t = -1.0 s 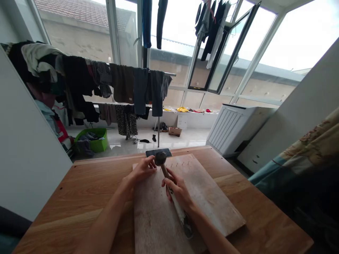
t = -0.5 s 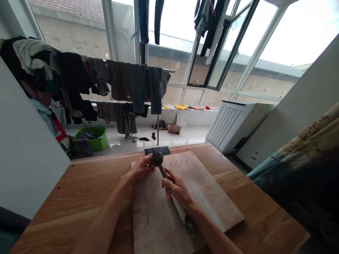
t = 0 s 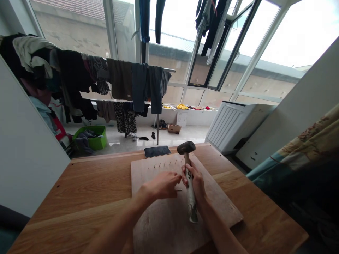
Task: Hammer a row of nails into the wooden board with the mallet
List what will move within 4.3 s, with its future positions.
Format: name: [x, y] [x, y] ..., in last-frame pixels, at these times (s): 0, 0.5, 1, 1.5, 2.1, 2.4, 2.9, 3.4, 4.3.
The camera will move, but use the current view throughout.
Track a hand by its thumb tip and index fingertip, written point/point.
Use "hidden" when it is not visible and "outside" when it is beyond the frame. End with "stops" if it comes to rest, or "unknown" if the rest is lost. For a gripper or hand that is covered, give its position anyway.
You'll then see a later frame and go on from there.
black-headed mallet with white handle: [190, 180] [186, 183] [180, 187] [174, 190] [168, 196] [168, 195] [175, 191] [191, 199] [213, 185]
square wooden board: [177, 195] [177, 195] [177, 195] [177, 195] [177, 195] [177, 195] [177, 195] [177, 195] [201, 187]
steel nail: [179, 190] [166, 186] [157, 176] [149, 167] stops
left hand: [176, 191]/[179, 186] [162, 187]/[163, 188] [144, 169]/[146, 171] [148, 169]/[148, 169] [149, 170]/[149, 170] [150, 170]/[148, 170] [150, 171]/[150, 167] [145, 177]/[147, 160] [178, 210]/[173, 173]
right hand: [186, 164]/[185, 169] [181, 167]/[179, 166] [174, 171]/[170, 163] [166, 177]/[162, 166] [160, 182]/[155, 170] [159, 182]/[155, 170] [169, 174]/[165, 167] [192, 188]/[191, 195] [244, 192]/[238, 184]

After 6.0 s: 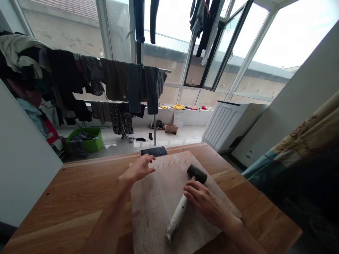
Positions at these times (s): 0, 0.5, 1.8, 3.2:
left hand: [154, 169]/[155, 161] [152, 166]/[154, 162] [164, 165]/[166, 162] [160, 164]/[161, 164]
right hand: [185, 195]/[180, 194] [193, 170]/[189, 169] [176, 161]/[177, 164] [188, 180]/[184, 180]

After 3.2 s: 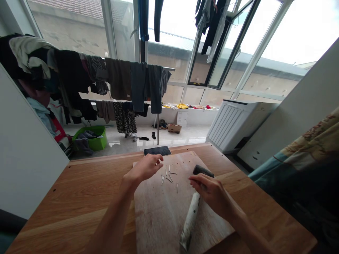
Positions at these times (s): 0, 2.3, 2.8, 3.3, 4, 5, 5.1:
black-headed mallet with white handle: [194, 202] [194, 202] [194, 202] [194, 202] [194, 202] [196, 203] [205, 200]
square wooden board: [179, 195] [138, 212] [170, 198] [172, 199] [171, 199] [183, 192] [183, 192]
right hand: [193, 182]/[188, 182] [200, 227]/[191, 218] [225, 214]/[218, 204] [224, 215]/[217, 205] [225, 214]/[219, 205] [192, 192]/[193, 197] [197, 184]/[198, 190]

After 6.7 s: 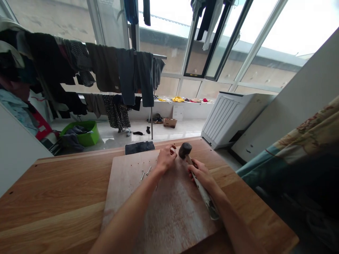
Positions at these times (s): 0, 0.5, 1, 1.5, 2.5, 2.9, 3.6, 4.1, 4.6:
black-headed mallet with white handle: [198, 180] [198, 180] [198, 179] [195, 179] [194, 179] [193, 178] [189, 181] stops
steel nail: hidden hidden hidden hidden [162, 166] [168, 153] [169, 155] [169, 156] [169, 159]
left hand: [174, 155]/[177, 150] [176, 155]/[179, 154] [177, 155]/[178, 149] [176, 157]/[177, 147] [159, 168]/[160, 169] [169, 153]/[169, 152] [169, 156]/[171, 154] [169, 157]/[171, 152] [151, 170]/[149, 169]
right hand: [188, 167]/[187, 166] [188, 165]/[187, 165] [188, 161]/[187, 161] [186, 163]/[184, 162] [186, 164]/[186, 166] [186, 164]/[186, 166] [180, 165]/[179, 165] stops

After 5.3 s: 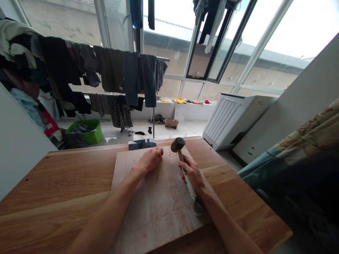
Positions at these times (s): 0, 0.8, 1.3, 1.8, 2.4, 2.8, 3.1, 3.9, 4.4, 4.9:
black-headed mallet with white handle: [187, 176] [185, 177] [184, 178] [183, 179] [182, 180] [183, 178] [184, 178] [183, 179] [182, 179] [176, 180]
steel nail: [157, 179] [157, 179] [157, 179] [157, 179] [157, 179] [157, 179] [157, 169] [155, 148] [158, 153] [157, 154]
left hand: [160, 156]/[163, 157] [164, 154]/[166, 151] [165, 154]/[164, 156] [165, 154]/[165, 155] [164, 155]/[165, 153] [146, 165]/[146, 162] [156, 174]/[153, 170] [156, 150]/[157, 149] [158, 154]/[159, 153] [158, 155]/[159, 151]
right hand: [179, 162]/[178, 162] [178, 164]/[176, 163] [176, 164]/[174, 165] [175, 164]/[172, 163] [173, 165]/[172, 163] [175, 163]/[175, 164] [175, 163]/[175, 164] [175, 164]/[174, 164] [174, 165]/[173, 165] [170, 167]/[166, 167]

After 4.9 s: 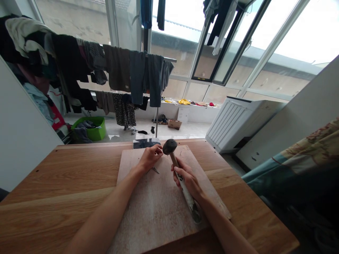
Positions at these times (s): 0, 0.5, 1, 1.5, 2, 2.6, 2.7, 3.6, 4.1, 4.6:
black-headed mallet with white handle: [181, 181] [180, 180] [179, 181] [182, 180] [182, 181] [179, 177] [175, 176] [170, 182] [172, 179] [172, 179]
steel nail: hidden hidden hidden [154, 167] [158, 147] [156, 155] stops
steel nail: hidden hidden hidden hidden [156, 171] [156, 171] [156, 171] [156, 171] [156, 171] [151, 152]
left hand: [162, 154]/[164, 151] [162, 154]/[163, 151] [162, 155]/[164, 153] [152, 169]/[151, 167] [158, 150]/[159, 147] [157, 156]/[156, 155] [157, 155]/[157, 153] [156, 156]/[157, 152] [152, 172]/[155, 168] [149, 159]/[152, 159]
right hand: [175, 167]/[172, 167] [174, 165]/[170, 164] [171, 167]/[168, 157] [175, 165]/[172, 159] [175, 165]/[172, 159] [171, 161]/[168, 155] [168, 160]/[165, 154] [161, 167]/[160, 157] [167, 164]/[166, 156] [167, 165]/[165, 156]

